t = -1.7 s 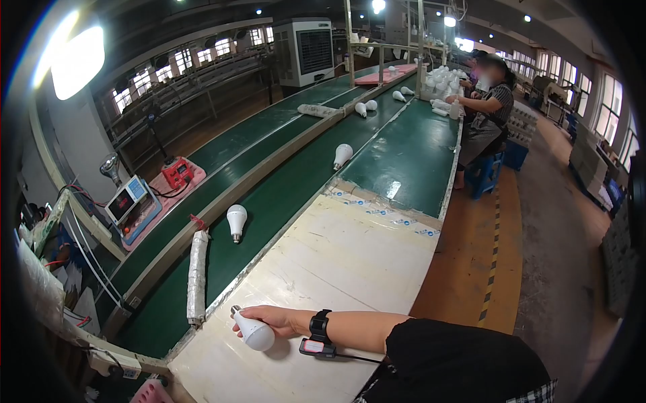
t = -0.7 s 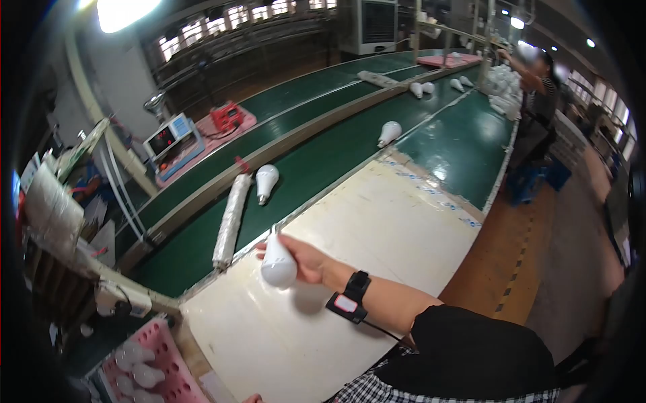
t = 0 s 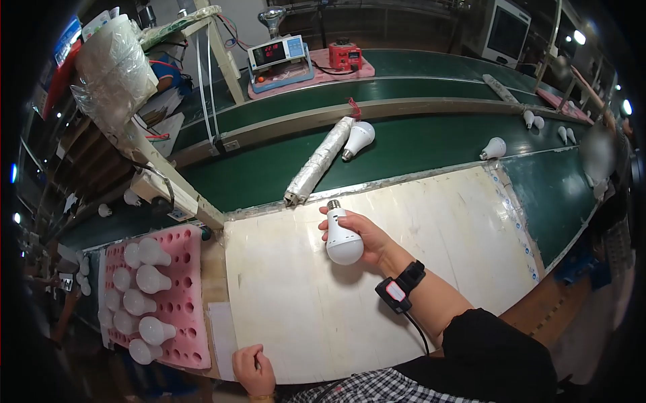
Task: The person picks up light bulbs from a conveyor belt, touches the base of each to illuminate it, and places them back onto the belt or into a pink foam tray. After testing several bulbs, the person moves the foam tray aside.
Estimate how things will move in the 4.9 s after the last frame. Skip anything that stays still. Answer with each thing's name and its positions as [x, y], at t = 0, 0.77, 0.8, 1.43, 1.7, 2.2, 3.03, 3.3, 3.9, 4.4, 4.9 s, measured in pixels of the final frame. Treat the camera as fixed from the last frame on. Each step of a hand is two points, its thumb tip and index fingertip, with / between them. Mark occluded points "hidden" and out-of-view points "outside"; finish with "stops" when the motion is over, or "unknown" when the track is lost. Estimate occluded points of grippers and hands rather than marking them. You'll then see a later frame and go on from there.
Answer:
white light bulb: [342, 238] [340, 247] [340, 246] [305, 218] [249, 160] stops
white light bulb: [358, 138] [358, 138] [358, 138] [358, 138] [337, 177] [344, 193] [359, 227] [361, 228] [363, 224] [306, 165] [265, 148]
white light bulb: [494, 149] [494, 149] [494, 149] [494, 149] [494, 149] [494, 149] [494, 149] [494, 149] [494, 149] [494, 149] [401, 160]
right hand: [339, 218]/[324, 210] [342, 220]/[333, 212] [342, 219]/[333, 212] [321, 188]/[314, 187] [323, 171]/[324, 162] unknown

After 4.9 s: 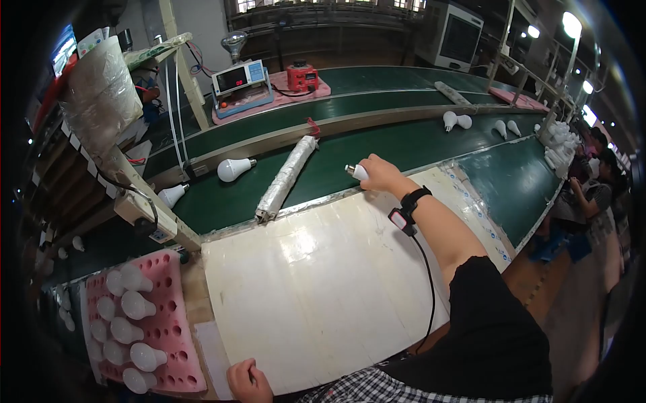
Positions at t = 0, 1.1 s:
white light bulb: [361, 172] [317, 248]
right hand: [363, 184]/[364, 171] [322, 228]/[310, 231]

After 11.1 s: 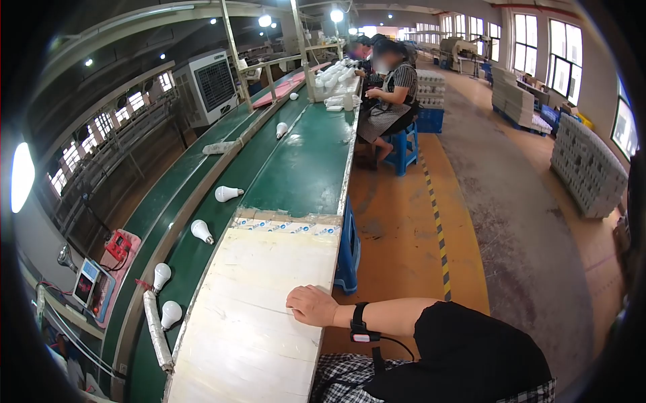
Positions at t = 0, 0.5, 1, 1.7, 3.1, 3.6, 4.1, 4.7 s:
white light bulb: [171, 314] [171, 314] [171, 314] [161, 323] [179, 379] [171, 366] [119, 364] [119, 364]
white light bulb: [201, 231] [201, 231] [201, 231] [201, 231] [201, 231] [201, 231] [148, 300] [175, 355]

